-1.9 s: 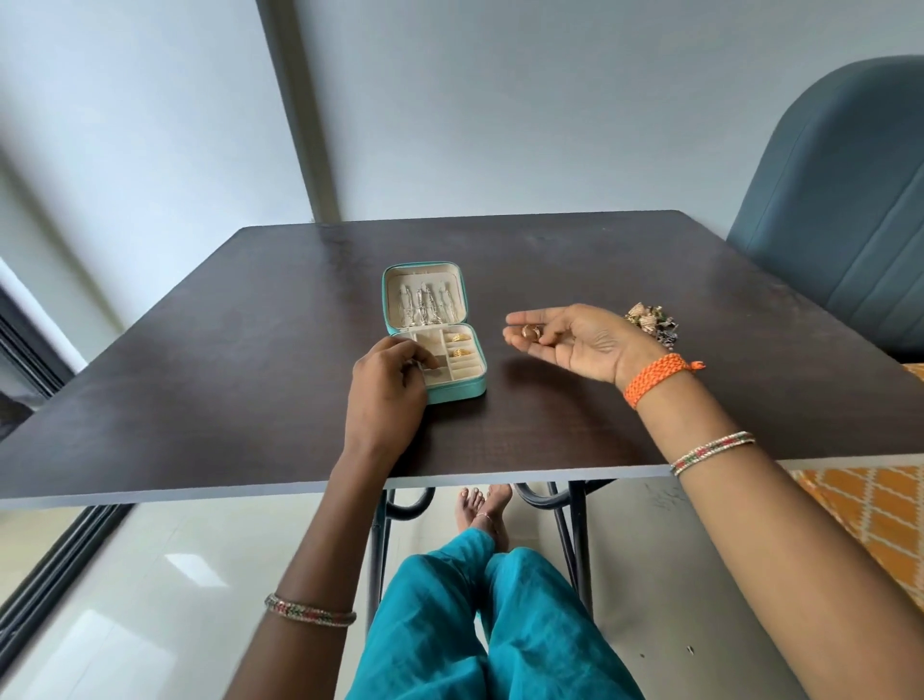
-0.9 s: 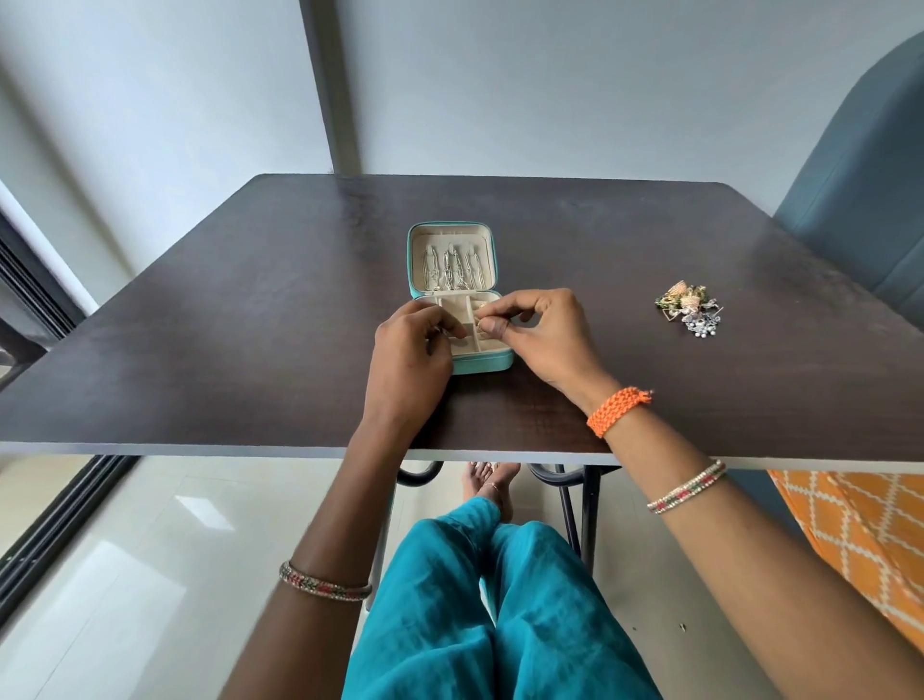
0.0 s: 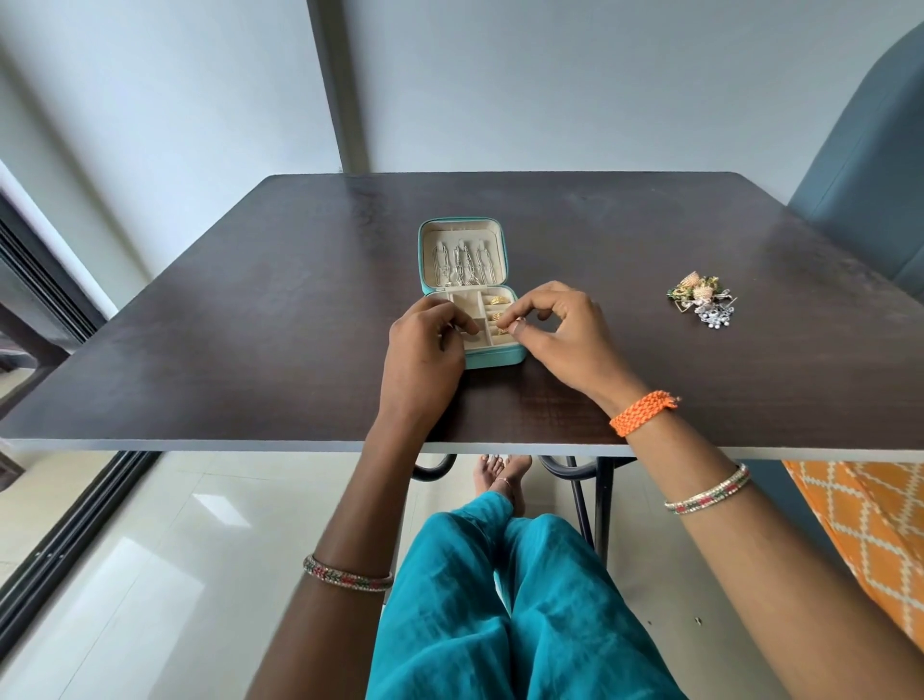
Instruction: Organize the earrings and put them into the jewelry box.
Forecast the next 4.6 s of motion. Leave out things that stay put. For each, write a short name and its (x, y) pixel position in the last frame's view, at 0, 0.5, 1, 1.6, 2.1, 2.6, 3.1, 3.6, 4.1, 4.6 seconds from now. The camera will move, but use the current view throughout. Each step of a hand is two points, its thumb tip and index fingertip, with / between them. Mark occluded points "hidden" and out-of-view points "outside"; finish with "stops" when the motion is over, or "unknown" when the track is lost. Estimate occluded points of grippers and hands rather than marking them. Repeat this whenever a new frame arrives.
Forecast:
small gold hoop earring: hidden hidden hidden hidden hidden hidden hidden hidden (674, 281) (542, 263)
rose gold bell earring: (703, 293) (703, 293) (703, 293) (698, 296) (694, 298) (739, 291) (722, 302) stops
left hand: (442, 334)/(471, 333) (443, 335)/(472, 332) (444, 333)/(473, 330) (442, 334)/(476, 332) (444, 332)/(475, 329) (445, 332)/(476, 329) (449, 329)/(479, 329) (448, 331)/(477, 329) (449, 329)/(478, 330) (452, 315)/(474, 317)
right hand: (510, 324)/(498, 323) (501, 325)/(507, 327) (500, 326)/(518, 311) (641, 271)/(641, 259) (690, 300)/(686, 298) (727, 294)/(733, 286) (682, 287)/(684, 285) (709, 276)/(702, 283) (678, 284)/(673, 288) (540, 264)/(538, 261)

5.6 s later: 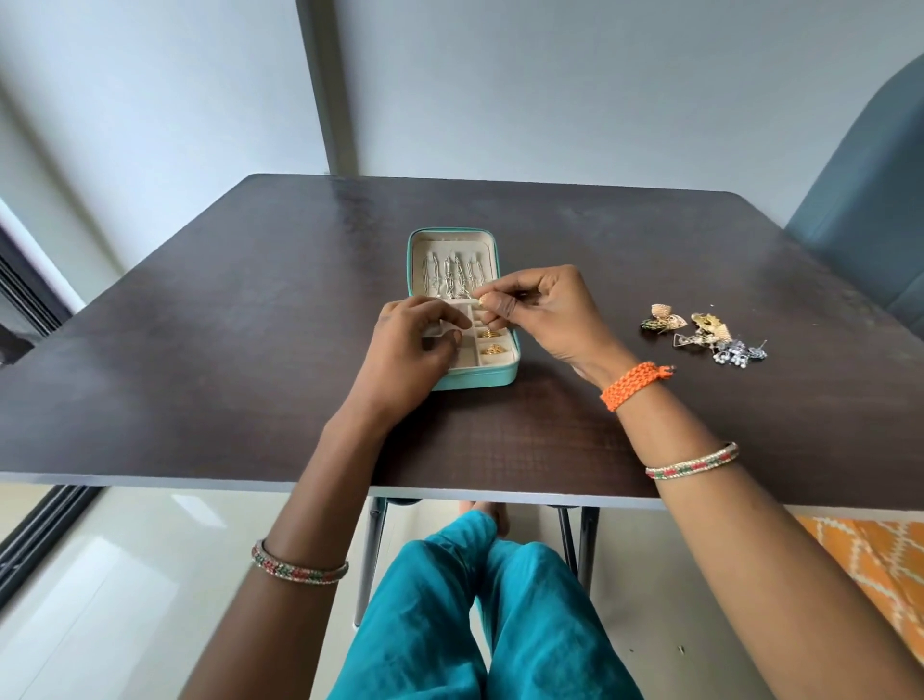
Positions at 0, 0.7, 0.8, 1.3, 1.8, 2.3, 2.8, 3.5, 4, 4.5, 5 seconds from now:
small gold hoop earring: (481, 302) (481, 311) (481, 312) (489, 315) (493, 317) (489, 314) (488, 316) hidden hidden hidden hidden
silver dangling earring: (731, 354) (731, 354) (731, 354) (731, 354) (731, 354) (731, 354) (731, 354) (731, 354) (731, 354) (747, 353) (754, 346)
left hand: (452, 335)/(469, 326) (459, 347)/(469, 328) (459, 347)/(469, 329) (460, 348)/(468, 331) (460, 347)/(467, 332) (459, 345)/(466, 331) (452, 332)/(461, 322) (609, 316)/(622, 293) (742, 320)/(719, 326) (752, 317)/(730, 327) (762, 306)/(746, 318)
right hand: (488, 300)/(482, 284) (478, 312)/(480, 303) (480, 312)/(482, 303) (488, 320)/(493, 312) (491, 322)/(504, 308) (486, 309)/(503, 306) (501, 297)/(509, 302) (752, 320)/(734, 310) (763, 342)/(760, 343) (770, 336)/(764, 341) (784, 331)/(778, 332)

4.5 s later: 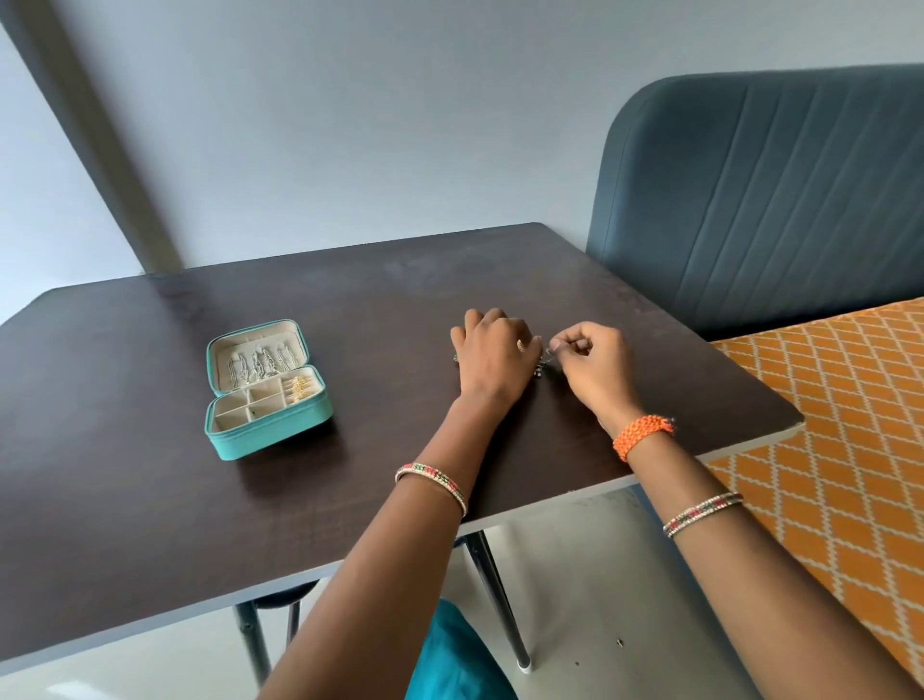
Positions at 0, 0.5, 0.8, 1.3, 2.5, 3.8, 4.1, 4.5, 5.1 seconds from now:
silver dangling earring: (550, 358) (552, 355) (554, 353) (580, 332) (377, 365) (406, 371) (394, 372) (395, 374) (385, 367)
silver dangling earring: (539, 362) (538, 356) (507, 349) (475, 343) (369, 383) (384, 366) (384, 372) (387, 372) (372, 365)
left hand: (535, 330)/(526, 342) (536, 320)/(531, 333) (508, 310)/(508, 332) (473, 314)/(485, 323) (373, 346)/(380, 353) (390, 351)/(385, 350) (389, 353)/(383, 351) (389, 352)/(386, 352) (374, 342)/(370, 344)
right hand: (557, 342)/(553, 348) (565, 336)/(560, 338) (575, 332)/(566, 333) (588, 318)/(582, 314) (377, 357)/(374, 348) (399, 352)/(410, 351) (399, 359)/(397, 355) (395, 356)/(401, 351) (395, 347)/(400, 345)

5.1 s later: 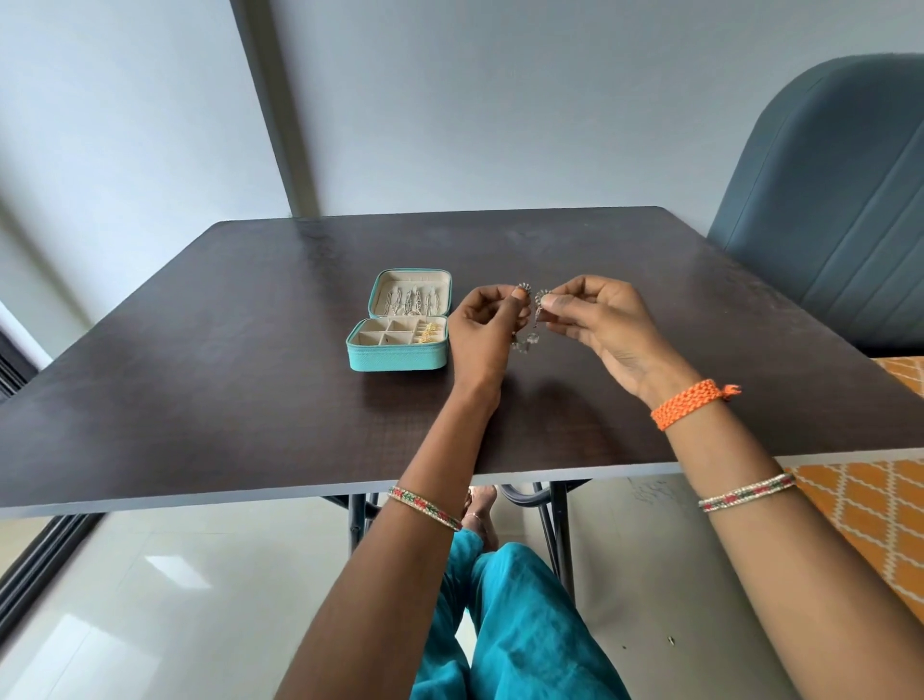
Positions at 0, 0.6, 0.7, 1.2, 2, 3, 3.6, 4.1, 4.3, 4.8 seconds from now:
silver dangling earring: (536, 318) (550, 323) (539, 336) (541, 336) (536, 325) hidden hidden hidden hidden hidden
silver dangling earring: (520, 315) (531, 321) (531, 325) (533, 337) (521, 322) hidden hidden hidden hidden hidden
green and gold earring: hidden hidden hidden hidden hidden (589, 317) (588, 317) (583, 299) (582, 298) (563, 276)
green and gold earring: (632, 318) (632, 318) (632, 318) (632, 318) (632, 318) (632, 318) (632, 318) (624, 311) (624, 312) (615, 284)
left hand: (520, 296)/(518, 296) (529, 302)/(530, 308) (526, 307)/(527, 313) (527, 308)/(528, 313) (512, 303)/(508, 306) (587, 313)/(594, 301) (580, 304)/(584, 309) (574, 289)/(575, 285) (572, 287)/(581, 283) (555, 278)/(556, 272)
right hand: (542, 302)/(551, 300) (548, 302)/(540, 295) (544, 309)/(537, 303) (535, 312)/(536, 309) (534, 305)/(531, 300) (610, 307)/(604, 298) (686, 311)/(666, 293) (623, 309)/(624, 315) (623, 307)/(622, 314) (604, 266)/(601, 259)

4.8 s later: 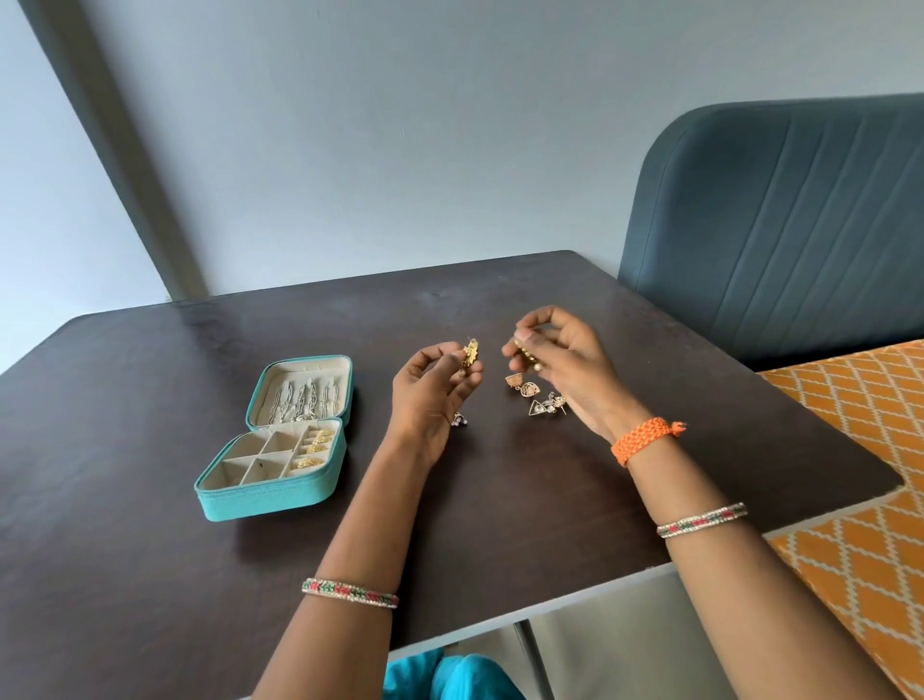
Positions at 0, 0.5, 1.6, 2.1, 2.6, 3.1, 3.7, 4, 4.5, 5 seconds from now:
green and gold earring: (471, 354) (481, 352) (477, 356) (473, 354) (475, 363) (449, 449) (427, 532) (421, 530) stops
green and gold earring: (528, 357) (501, 369) (494, 366) (489, 360) (491, 366) (474, 438) (444, 521) (445, 516) (448, 524) (436, 518)
left hand: (463, 355)/(462, 350) (477, 341)/(491, 354) (475, 353)/(476, 360) (472, 354)/(479, 365) (475, 352)/(479, 363) (448, 433)/(445, 441) (423, 507)/(417, 521) (415, 506)/(413, 527) (404, 511)/(402, 531) (403, 505)/(403, 524)
right hand: (513, 336)/(509, 330) (488, 355)/(490, 354) (492, 355)/(494, 344) (480, 365)/(473, 348) (490, 355)/(488, 351) (480, 427)/(464, 406) (441, 505)/(435, 494) (446, 499)/(440, 491) (444, 506)/(435, 499) (440, 495)/(435, 493)

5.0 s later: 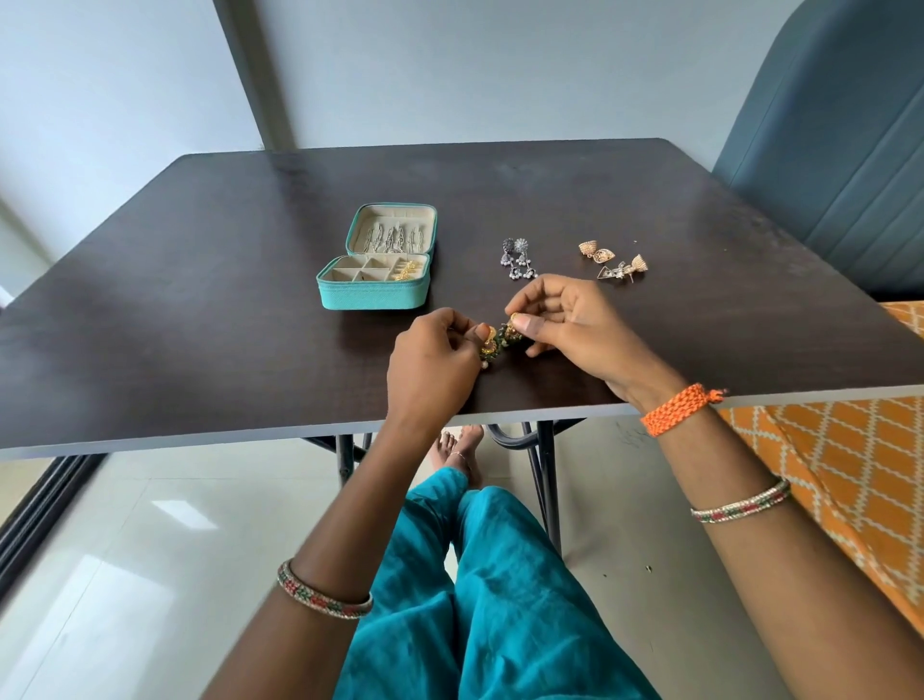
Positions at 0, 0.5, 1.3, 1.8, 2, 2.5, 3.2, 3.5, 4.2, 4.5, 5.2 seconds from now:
rose gold bell earring: (595, 253) (595, 253) (595, 253) (595, 253) (595, 253) (600, 258) (603, 257) (590, 242) (527, 256) (485, 290) (469, 321)
rose gold bell earring: (637, 266) (637, 266) (637, 266) (637, 266) (637, 266) (630, 265) (648, 257) (668, 249) (557, 249) (507, 273) (487, 310)
left hand: (481, 323)/(478, 339) (479, 325)/(475, 338) (452, 314)/(463, 324) (578, 229)/(592, 238) (599, 243)/(612, 227) (589, 262)/(598, 262) (598, 252)/(600, 255) (596, 224)/(589, 228) (522, 222)/(518, 217) (486, 259)/(479, 245) (467, 291)/(462, 278)
right hand: (513, 320)/(511, 314) (498, 333)/(495, 327) (561, 318)/(528, 299) (687, 275)/(670, 257) (650, 281)/(629, 252) (626, 269)/(621, 269) (652, 246)/(641, 243) (667, 237)/(658, 232) (556, 227)/(558, 213) (508, 237)/(508, 235) (483, 271)/(476, 269)

